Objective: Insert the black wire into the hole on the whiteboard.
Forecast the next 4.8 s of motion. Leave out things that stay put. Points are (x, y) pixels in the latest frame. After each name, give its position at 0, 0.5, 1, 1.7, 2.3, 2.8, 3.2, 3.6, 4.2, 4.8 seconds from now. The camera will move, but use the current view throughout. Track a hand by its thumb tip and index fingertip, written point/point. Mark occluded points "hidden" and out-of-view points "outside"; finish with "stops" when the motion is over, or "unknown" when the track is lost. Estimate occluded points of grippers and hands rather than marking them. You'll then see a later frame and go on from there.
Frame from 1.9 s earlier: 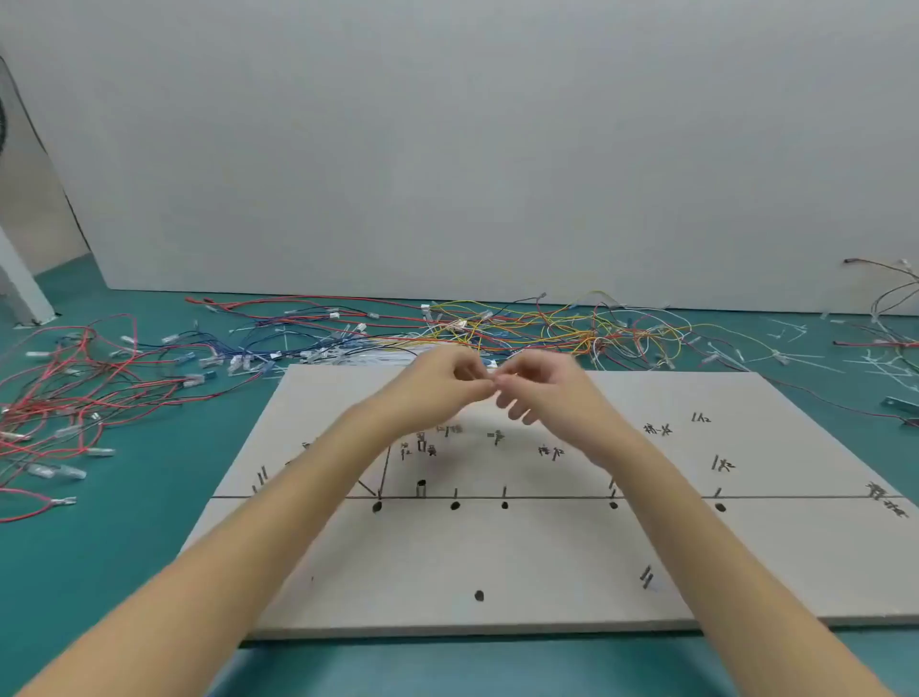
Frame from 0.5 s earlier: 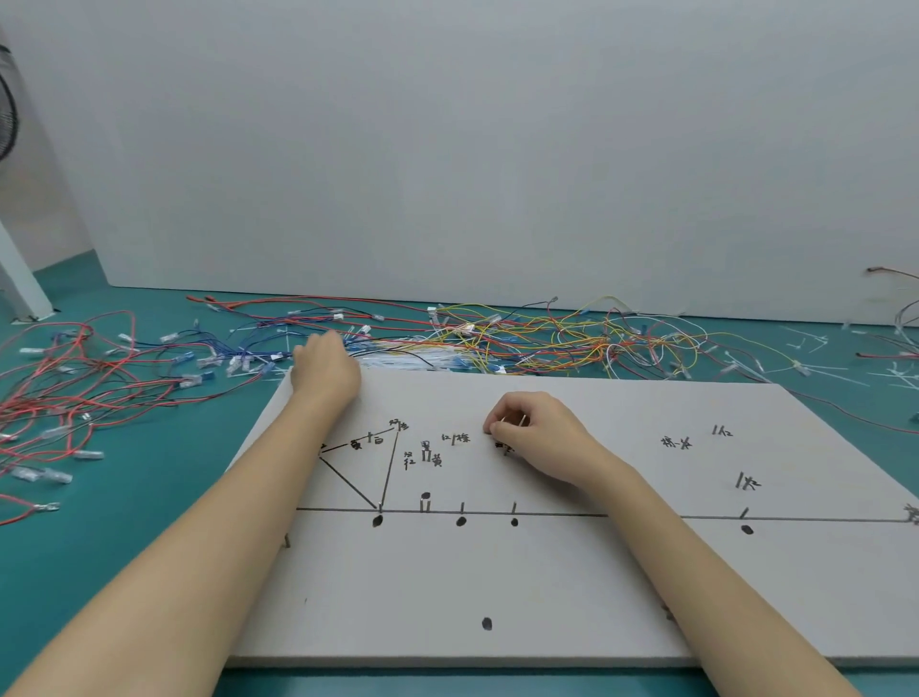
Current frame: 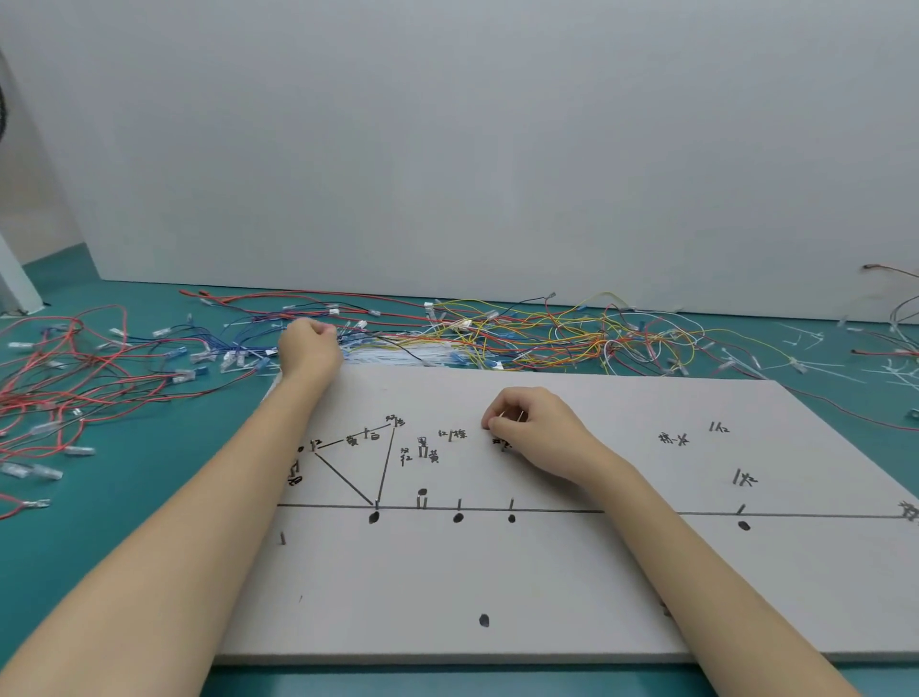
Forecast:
black wire with clear terminals: hidden (307, 265) (264, 254) (443, 408) (454, 469) (431, 482) (422, 495) (422, 501) (420, 523) (423, 532)
left hand: (325, 328)/(330, 333) (236, 272)/(239, 274) (227, 293)/(236, 290) (420, 371)/(425, 384) (432, 403)/(437, 418) (429, 405)/(433, 401) (429, 433)/(437, 425) (427, 439)/(435, 435) (432, 435)/(432, 440) (426, 456)/(430, 450)
right hand: (496, 420)/(483, 426) (495, 420)/(484, 428) (497, 421)/(484, 428) (486, 385)/(474, 403) (435, 433)/(444, 419) (442, 477)/(441, 512) (438, 646)/(431, 586) (444, 528)/(430, 528) (382, 581)/(369, 518) (436, 451)/(422, 452)

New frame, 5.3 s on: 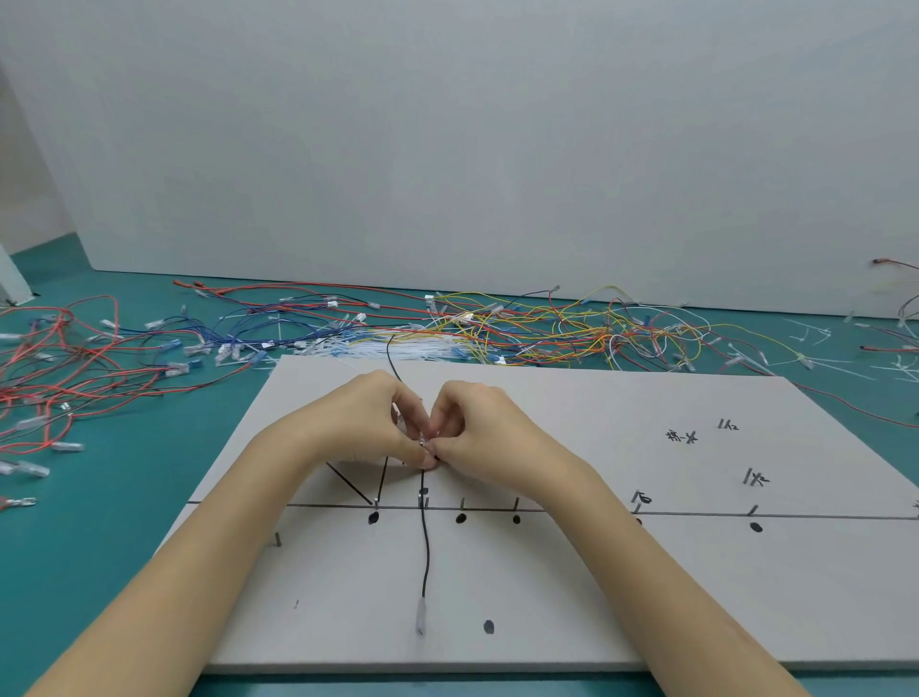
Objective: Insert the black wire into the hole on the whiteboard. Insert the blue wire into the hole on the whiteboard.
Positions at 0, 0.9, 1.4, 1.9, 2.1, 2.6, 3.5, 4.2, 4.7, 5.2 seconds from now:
black wire with clear terminals: (388, 349) (388, 349) (388, 349) (388, 349) (399, 370) hidden hidden hidden hidden hidden
blue wires with white connector: hidden hidden hidden hidden hidden hidden hidden (292, 261) (303, 215) (397, 258)
left hand: (437, 459)/(433, 443) (348, 335)/(351, 331) (324, 335)/(322, 335) (413, 329)/(370, 352) (408, 362)/(385, 363) (323, 336)/(336, 336) (234, 338)/(251, 341) (261, 287)/(258, 274) (292, 223)/(296, 211) (379, 279)/(383, 248)
right hand: (433, 443)/(427, 435) (419, 439)/(418, 448) (420, 439)/(419, 447) (421, 439)/(420, 446) (421, 439)/(420, 448) (423, 439)/(420, 446) (425, 439)/(418, 447) (427, 439)/(420, 447) (423, 432)/(419, 441) (457, 357)/(469, 336)

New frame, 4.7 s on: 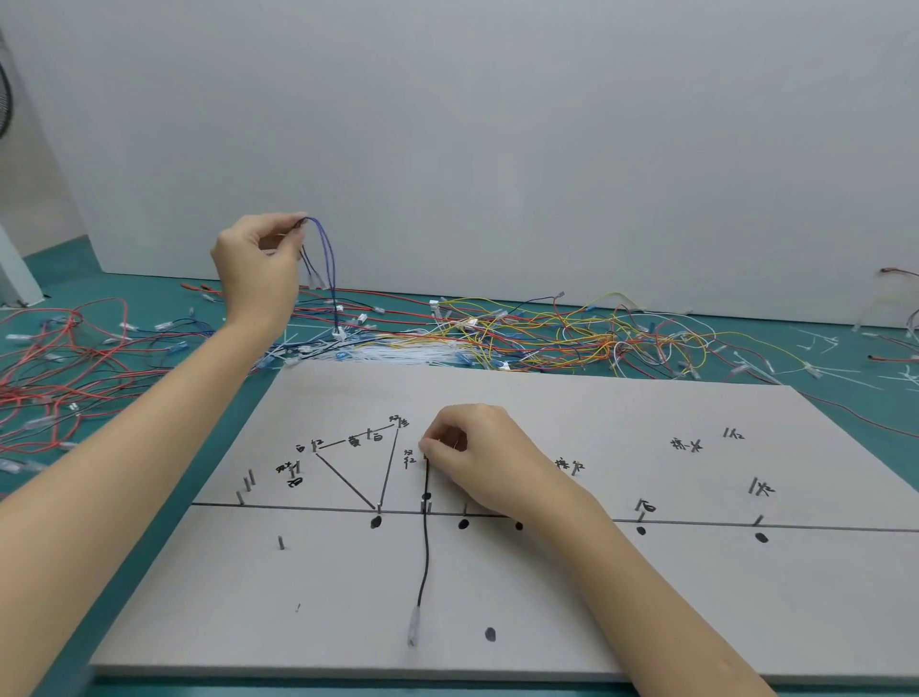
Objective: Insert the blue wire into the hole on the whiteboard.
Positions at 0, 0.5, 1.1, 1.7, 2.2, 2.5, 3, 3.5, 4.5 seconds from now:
blue wires with white connector: (310, 220) (403, 263) (365, 285) (361, 296) (325, 385) (340, 406) (340, 462) (326, 448) (366, 486)
left hand: (299, 228)/(303, 217) (385, 284)/(389, 254) (335, 328)/(342, 313) (323, 320)/(358, 320) (383, 339)/(406, 421) (432, 353)/(455, 391) (470, 394)/(468, 421) (430, 393)/(432, 425) (368, 479)/(371, 509)
right hand: (427, 437)/(422, 446) (461, 363)/(473, 342) (446, 385)/(442, 370) (471, 364)/(466, 357) (469, 350)/(468, 355) (460, 365)/(458, 355) (456, 371)/(451, 361) (457, 374)/(441, 364) (419, 394)/(406, 387)

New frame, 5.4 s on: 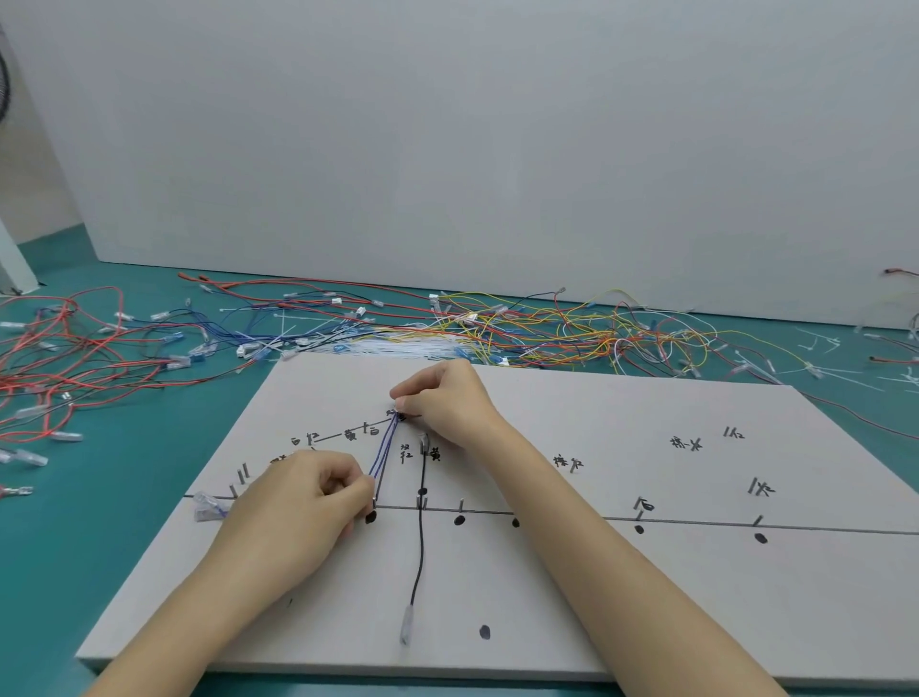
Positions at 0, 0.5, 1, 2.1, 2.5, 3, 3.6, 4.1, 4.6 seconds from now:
blue wires with white connector: (370, 486) (375, 484) (379, 492) (373, 505) (371, 507) stops
left hand: (369, 477)/(373, 505) (375, 476)/(372, 501) (393, 477)/(367, 507) (370, 511)/(363, 540) (373, 511)/(358, 499) (305, 450)/(298, 443) (292, 447)/(288, 454) (292, 460)/(293, 443) (342, 425)/(350, 422)

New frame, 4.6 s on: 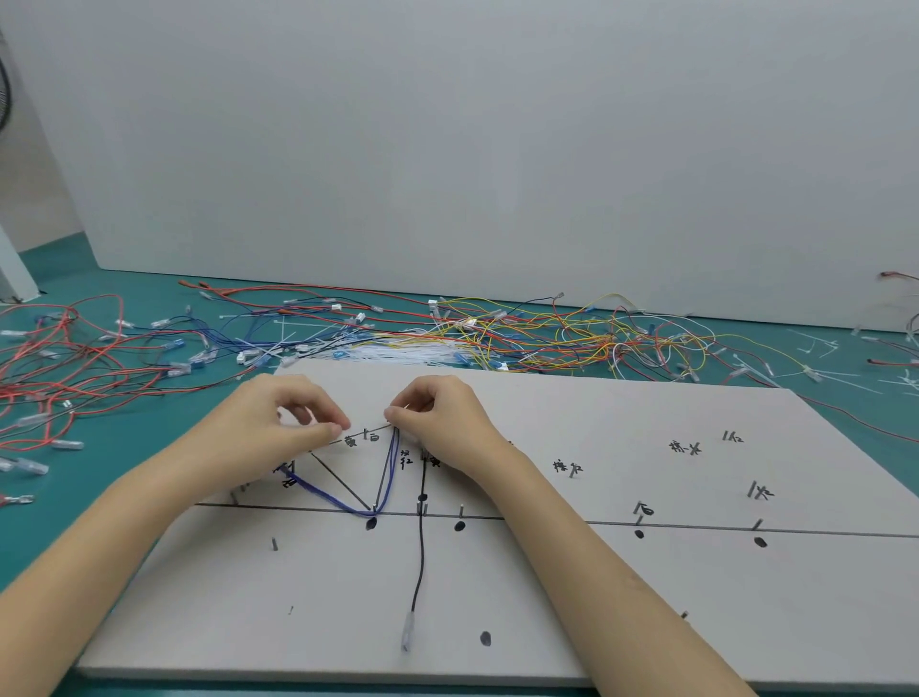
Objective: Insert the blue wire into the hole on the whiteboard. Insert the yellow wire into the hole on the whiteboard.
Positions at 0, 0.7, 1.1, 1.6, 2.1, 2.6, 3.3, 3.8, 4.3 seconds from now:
left hand: (342, 431)/(351, 428) (395, 420)/(403, 419) (392, 420)/(402, 416) (389, 418)/(404, 420) (389, 416)/(400, 420) (387, 414)/(400, 418) (351, 341)/(366, 339) (361, 341)/(375, 345) (367, 322)/(366, 297)
right hand: (386, 407)/(391, 413) (414, 402)/(397, 405) (405, 409)/(400, 407) stops

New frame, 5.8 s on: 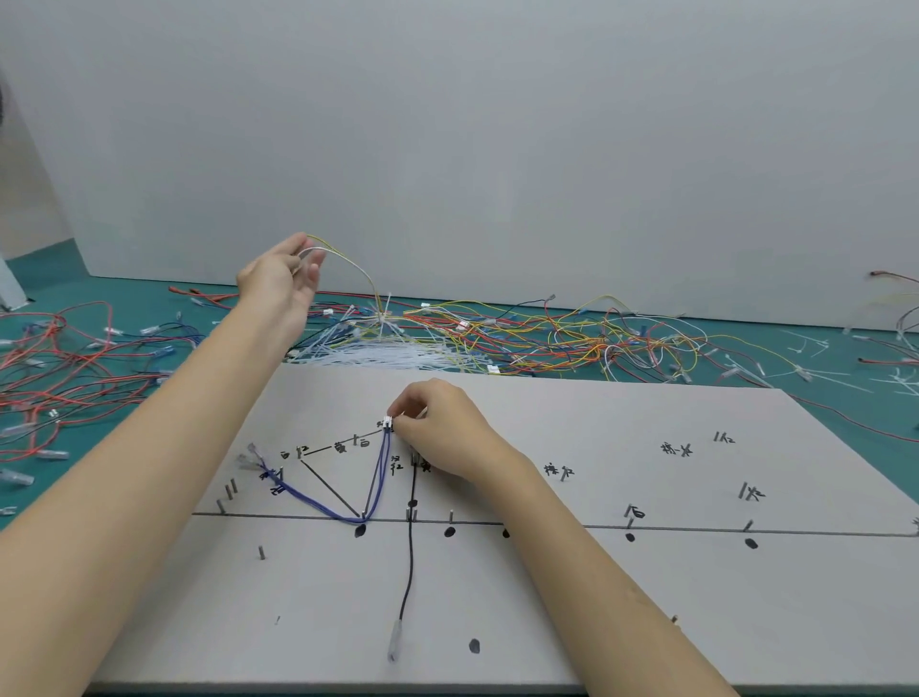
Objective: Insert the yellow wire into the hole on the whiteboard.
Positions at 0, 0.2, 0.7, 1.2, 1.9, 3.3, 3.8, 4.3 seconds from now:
yellow and white wires: (327, 246) (329, 243) (452, 308) (463, 336) (489, 340) (494, 359) (498, 354) (468, 349)
left hand: (301, 273)/(309, 245) (307, 267)/(317, 238) (421, 314)/(462, 296) (411, 359)/(427, 350) (433, 361)/(411, 369) (409, 329)/(396, 352) (388, 335)/(395, 348) (405, 310)/(424, 308)
right hand: (395, 414)/(389, 417) (394, 411)/(390, 409) (421, 351)/(450, 312) (481, 331)/(453, 329) (509, 330)/(484, 326) (487, 357)/(472, 358) (499, 332)/(480, 334) (456, 327)/(433, 326)

